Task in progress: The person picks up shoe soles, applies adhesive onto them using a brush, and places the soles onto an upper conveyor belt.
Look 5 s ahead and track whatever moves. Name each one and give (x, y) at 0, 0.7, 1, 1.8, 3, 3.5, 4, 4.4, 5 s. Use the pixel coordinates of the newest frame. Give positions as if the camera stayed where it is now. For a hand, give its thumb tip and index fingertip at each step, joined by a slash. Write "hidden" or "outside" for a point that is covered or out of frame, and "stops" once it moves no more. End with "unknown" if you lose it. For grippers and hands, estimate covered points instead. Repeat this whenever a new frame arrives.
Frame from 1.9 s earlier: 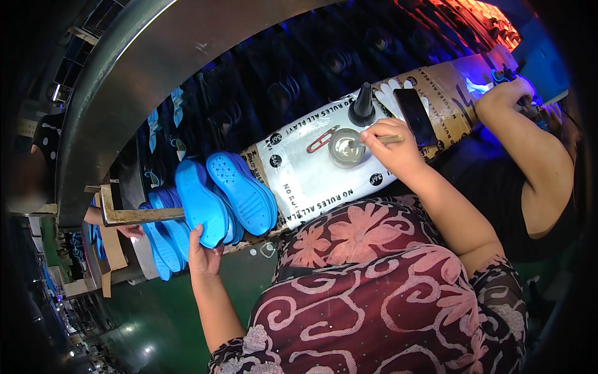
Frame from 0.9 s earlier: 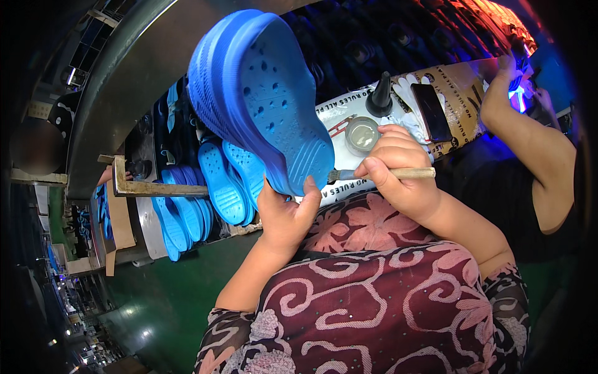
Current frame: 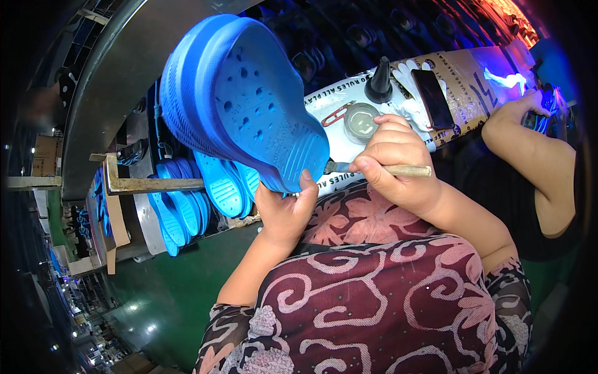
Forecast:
wooden-handled glue brush: (379, 169) (383, 167) (381, 177) (449, 148) (416, 150) (397, 162) (384, 171) stops
blue shoe sole: (248, 108) (236, 124) (264, 131) hidden hidden hidden hidden hidden hidden
blue shoe sole: (249, 178) hidden hidden hidden (244, 167) (248, 121) (254, 118) (255, 120) (249, 150)
left hand: (307, 174)/(289, 156) (308, 175)/(294, 157) (312, 177)/(313, 159) unknown
right hand: (357, 164)/(364, 168) (360, 163)/(369, 169) (356, 167)/(368, 173) (444, 133)/(439, 147) (409, 135)/(400, 149) (379, 148)/(381, 165) (363, 164)/(371, 170) (359, 167)/(369, 170) (363, 163)/(370, 169)

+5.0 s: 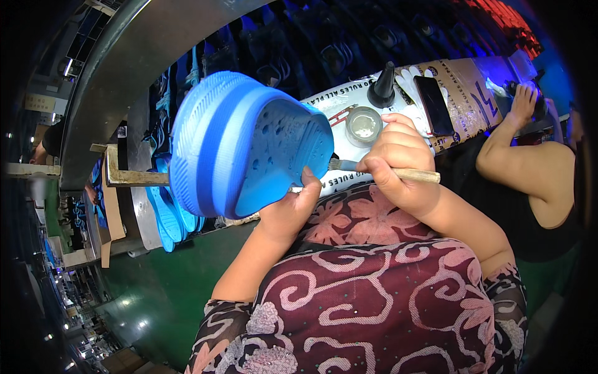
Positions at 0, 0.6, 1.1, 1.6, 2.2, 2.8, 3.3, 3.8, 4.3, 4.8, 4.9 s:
wooden-handled glue brush: (384, 171) (379, 175) (429, 154) (460, 155) (433, 148) (413, 150) (435, 146) (449, 63) hidden hidden hidden
blue shoe sole: (252, 147) (248, 136) (226, 107) hidden hidden hidden hidden hidden hidden hidden hidden
blue shoe sole: hidden hidden hidden hidden (215, 173) (204, 163) (253, 164) (258, 156) stops
left hand: (309, 174)/(289, 135) (309, 169)/(301, 153) (287, 147)/(254, 110) unknown
right hand: (365, 164)/(371, 170) (359, 168)/(367, 171) (411, 138)/(416, 152) (455, 140)/(447, 153) (428, 136)/(423, 150) (404, 136)/(398, 151) (439, 129)/(419, 142) (468, 135)/(431, 36) unknown

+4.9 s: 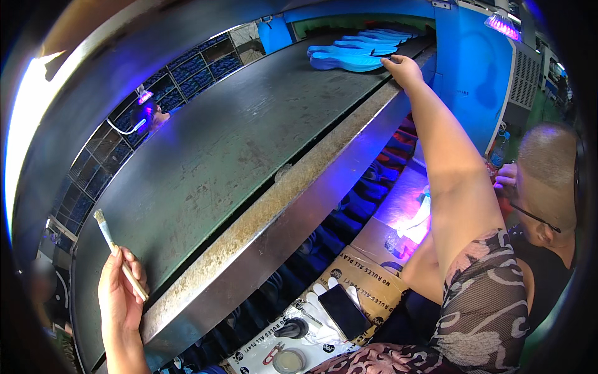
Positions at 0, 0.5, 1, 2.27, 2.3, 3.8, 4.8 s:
wooden-handled glue brush: (121, 255) (118, 256) (113, 265) (297, 359) (297, 359) (309, 359) outside
left hand: (113, 246)/(128, 257) (111, 246)/(126, 257) (111, 250)/(128, 258) outside outside outside outside
right hand: (380, 60)/(394, 56) (392, 54)/(392, 58) (291, 208)/(286, 240) (288, 360)/(294, 359) (288, 360)/(294, 359) (295, 357)/(299, 357) outside

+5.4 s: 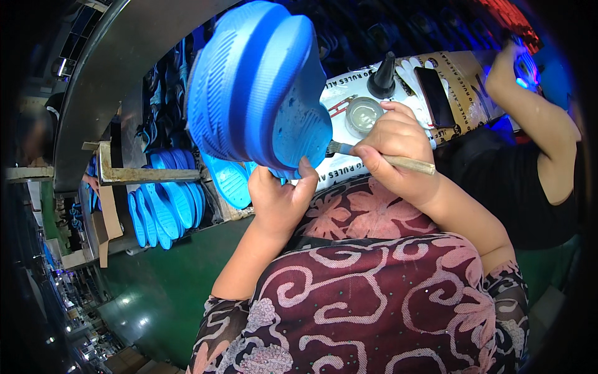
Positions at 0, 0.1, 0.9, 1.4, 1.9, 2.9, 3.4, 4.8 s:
wooden-handled glue brush: (381, 157) (388, 157) (387, 168) (441, 145) (462, 138) (419, 140) (422, 136) (391, 169)
blue shoe sole: (260, 93) (259, 94) (316, 110) (350, 11) hidden hidden hidden hidden
blue shoe sole: hidden hidden hidden hidden hidden (254, 158) (254, 158) (257, 100)
left hand: (306, 162)/(295, 152) (306, 160)/(295, 150) (306, 160)/(302, 146) (288, 157)/(261, 104) unknown
right hand: (360, 152)/(366, 156) (364, 151)/(372, 154) (356, 156)/(365, 158) (421, 125)/(423, 140) (456, 122)/(450, 134) (409, 127)/(403, 140) (420, 118)/(412, 135) (368, 159)/(370, 171)

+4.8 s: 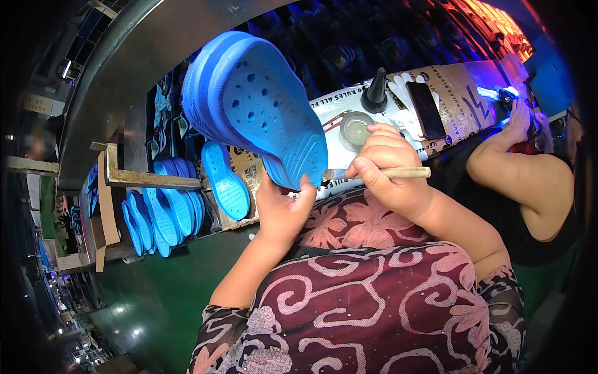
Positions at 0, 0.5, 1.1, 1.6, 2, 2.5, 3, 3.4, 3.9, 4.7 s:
wooden-handled glue brush: (377, 173) (369, 180) (375, 182) (394, 169) (447, 163) (460, 157) (426, 155) (420, 161) (410, 142) (389, 178)
blue shoe sole: (257, 112) (255, 118) (243, 158) (224, 152) (452, 66) hidden hidden hidden hidden hidden
blue shoe sole: (225, 180) (225, 180) (225, 180) (225, 180) (225, 180) (222, 179) (221, 179) (234, 182) (233, 161) (246, 120)
left hand: (307, 178)/(287, 153) (305, 181)/(291, 164) (305, 175)/(292, 157) (300, 167)/(282, 142) (403, 167)/(388, 107) outside (219, 204)/(197, 192) (231, 207)/(224, 207) (254, 187)/(251, 175) (300, 183)/(278, 162)
right hand: (356, 164)/(359, 176) (345, 175)/(357, 179) (352, 179)/(361, 180) (377, 155)/(380, 168) (436, 145)/(431, 159) (461, 141)/(451, 152) (420, 140)/(412, 154) (415, 147)/(406, 159) (416, 118)/(396, 138) (371, 165)/(375, 177)

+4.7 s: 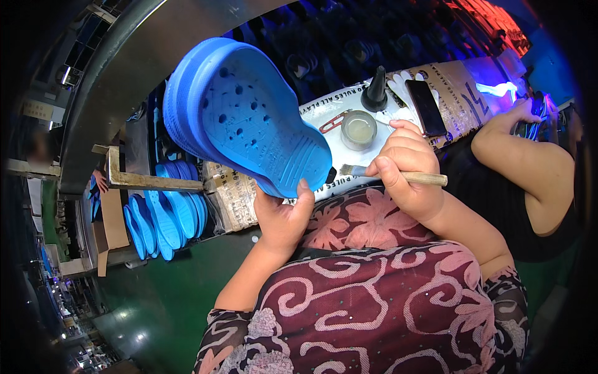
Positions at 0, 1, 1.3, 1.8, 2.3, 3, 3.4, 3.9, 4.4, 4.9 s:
wooden-handled glue brush: (392, 175) (377, 182) (390, 186) (406, 171) (421, 168) (458, 160) (453, 154) (361, 128) (215, 181) (212, 190)
blue shoe sole: (249, 120) (235, 151) (230, 147) (246, 113) (288, 148) (514, 71) hidden hidden hidden hidden
left hand: (303, 183)/(281, 162) (310, 177)/(293, 160) (307, 176)/(292, 161) (305, 176)/(276, 152) (304, 174)/(298, 155) (455, 135)/(435, 95) unknown
right hand: (375, 162)/(378, 175) (359, 180)/(367, 182) (371, 181)/(377, 185) (400, 152)/(394, 168) (419, 146)/(409, 164) (448, 143)/(442, 160) (452, 138)/(443, 152) (344, 112)/(338, 123) (211, 196)/(216, 182) (201, 205)/(215, 199)

